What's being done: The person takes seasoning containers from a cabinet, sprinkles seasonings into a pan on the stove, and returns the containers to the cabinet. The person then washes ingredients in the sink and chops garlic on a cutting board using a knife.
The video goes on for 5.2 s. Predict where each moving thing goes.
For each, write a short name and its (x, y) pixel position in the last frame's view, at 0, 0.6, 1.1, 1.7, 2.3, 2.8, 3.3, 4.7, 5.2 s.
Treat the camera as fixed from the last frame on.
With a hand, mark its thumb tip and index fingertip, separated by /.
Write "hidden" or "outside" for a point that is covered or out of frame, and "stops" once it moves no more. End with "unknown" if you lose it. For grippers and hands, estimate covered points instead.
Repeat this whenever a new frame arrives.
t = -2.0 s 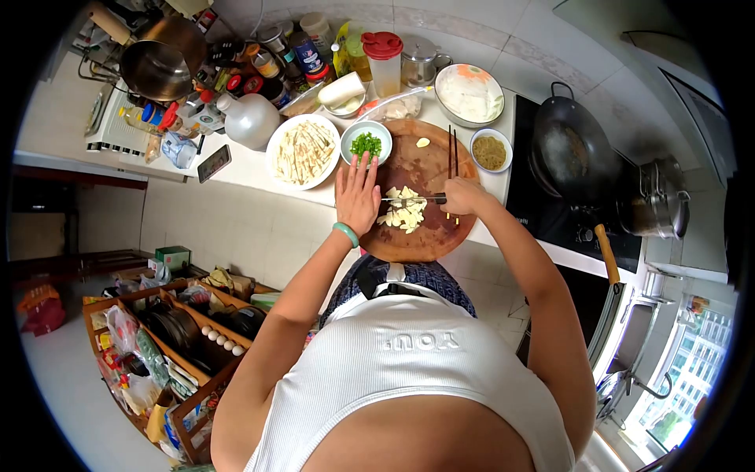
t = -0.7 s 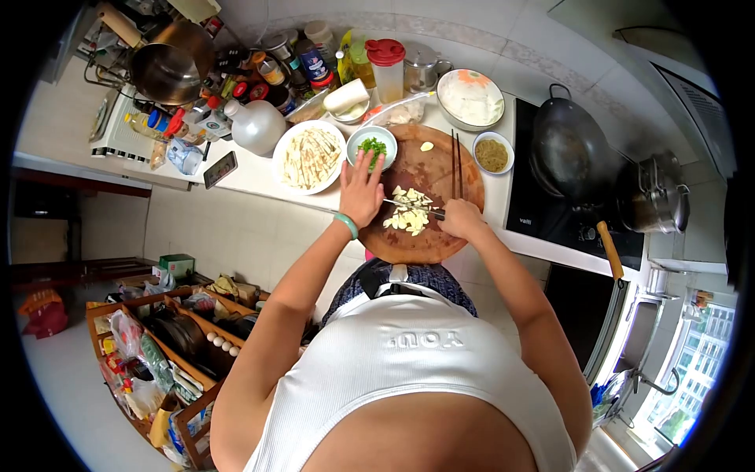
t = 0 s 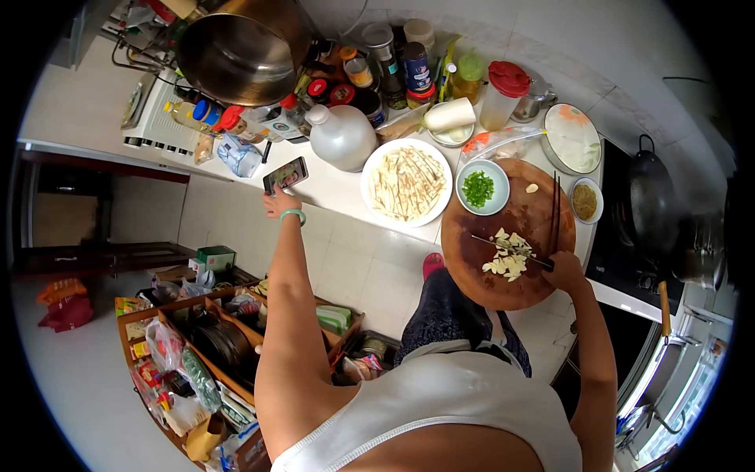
steel cleaver with dark handle: (516, 250) (517, 257) (514, 267) (522, 264) (519, 268) (515, 274) (516, 274) (520, 253) (516, 256)
black smartphone: (285, 176) (291, 173) (294, 160) (299, 175) stops
left hand: (289, 197)/(277, 184) (288, 191)/(275, 155) (296, 164)/(267, 159) (499, 247)/(504, 228) unknown
right hand: (545, 273)/(549, 270) (550, 274)/(552, 270) (540, 292)/(547, 293) (542, 281)/(549, 277) (548, 285)/(550, 281) (541, 295)/(542, 291) (534, 294)/(536, 293) (549, 272)/(552, 267) (542, 277)/(545, 272)

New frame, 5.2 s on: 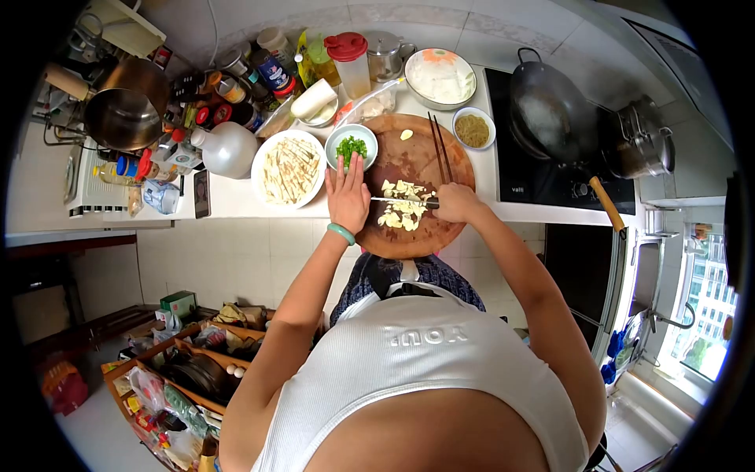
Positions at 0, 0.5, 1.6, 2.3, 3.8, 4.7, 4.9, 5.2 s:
steel cleaver with dark handle: (406, 201) (407, 231) (407, 203) (406, 213) (422, 202) (419, 204) (422, 202) (415, 202)
left hand: (364, 187)/(362, 159) (363, 211)/(362, 181) (369, 180)/(370, 152) (376, 185)/(377, 156) (406, 157)/(418, 131) (402, 163)/(413, 138) (399, 163)/(409, 136) (376, 194)/(374, 162)
right hand: (440, 212)/(444, 206) (437, 239)/(441, 235) (440, 217)/(441, 213) (436, 229)/(438, 228) (432, 226)/(444, 227) (434, 230)/(441, 229) (443, 228)/(445, 225) (453, 205)/(454, 201)

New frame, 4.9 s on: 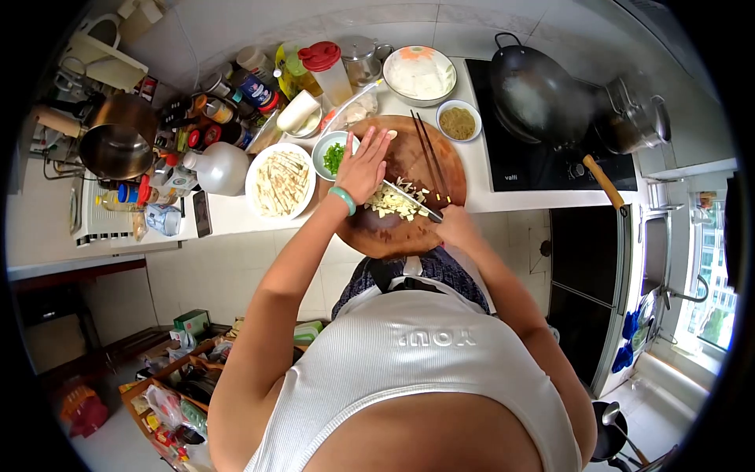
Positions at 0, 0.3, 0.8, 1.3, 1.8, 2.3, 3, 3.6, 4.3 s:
steel cleaver with dark handle: (412, 201) (403, 201) (401, 195) (401, 199) (407, 210) (401, 199) (393, 186) (410, 197) (410, 200)
left hand: (383, 164)/(390, 136) (363, 198)/(358, 167) (364, 197)/(355, 169) (363, 197)/(358, 169) (370, 203)/(364, 172) (360, 181)/(352, 150) (351, 179)/(336, 151) (375, 161)/(372, 129) (379, 167)/(382, 136)
right hand: (435, 224)/(437, 221) (442, 200)/(443, 196) (435, 190)/(439, 184) (438, 195)/(441, 191) (440, 212)/(442, 208) (436, 206)/(438, 201) (432, 187)/(434, 180) (442, 214)/(445, 210) (439, 216)/(443, 214)

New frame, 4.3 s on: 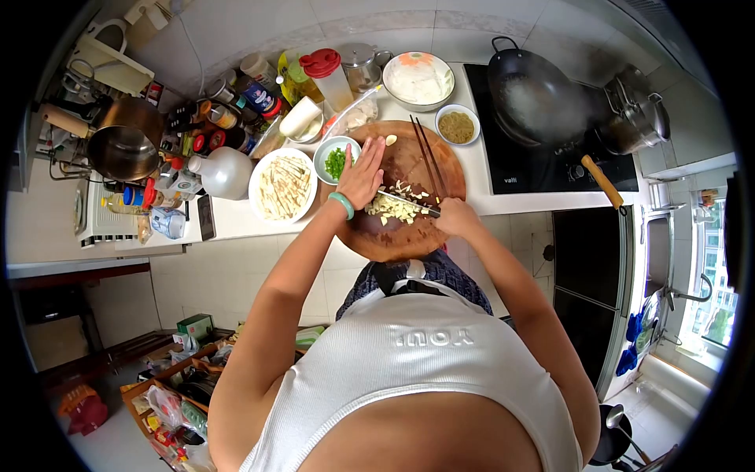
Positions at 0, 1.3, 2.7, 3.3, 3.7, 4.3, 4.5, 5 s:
steel cleaver with dark handle: (409, 203) (397, 221) (404, 214) (392, 180) (381, 188) stops
pair of dark wooden chopsticks: (429, 159) (429, 159) (429, 159) (429, 159) (429, 159) (439, 153) (428, 173) (413, 211)
left hand: (379, 171)/(381, 140) (371, 178)/(380, 150) (373, 187)/(368, 157) (414, 220)/(418, 221) (378, 221)/(384, 228) (362, 228)/(370, 236) (361, 223)/(370, 233) (365, 214)/(374, 225)
right hand: (438, 218)/(443, 216) (422, 242)/(428, 239) (438, 230)/(440, 226) (418, 240)/(424, 233) (435, 179)/(451, 178) (444, 183)/(449, 182) (449, 206)/(450, 203) (437, 239)/(437, 236)

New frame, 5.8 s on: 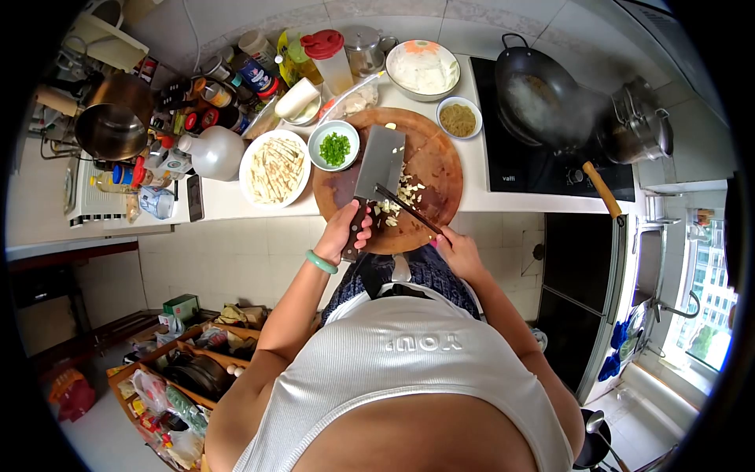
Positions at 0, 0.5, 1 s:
steel cleaver with dark handle: (376, 175) (381, 177) (388, 210)
pair of dark wooden chopsticks: (412, 211) (449, 195) (394, 216)
left hand: (356, 199)/(367, 212) (363, 211)/(357, 206) (361, 250)/(355, 233)
right hand: (439, 238)/(438, 232) (466, 233)/(465, 236) (426, 242)/(433, 246)

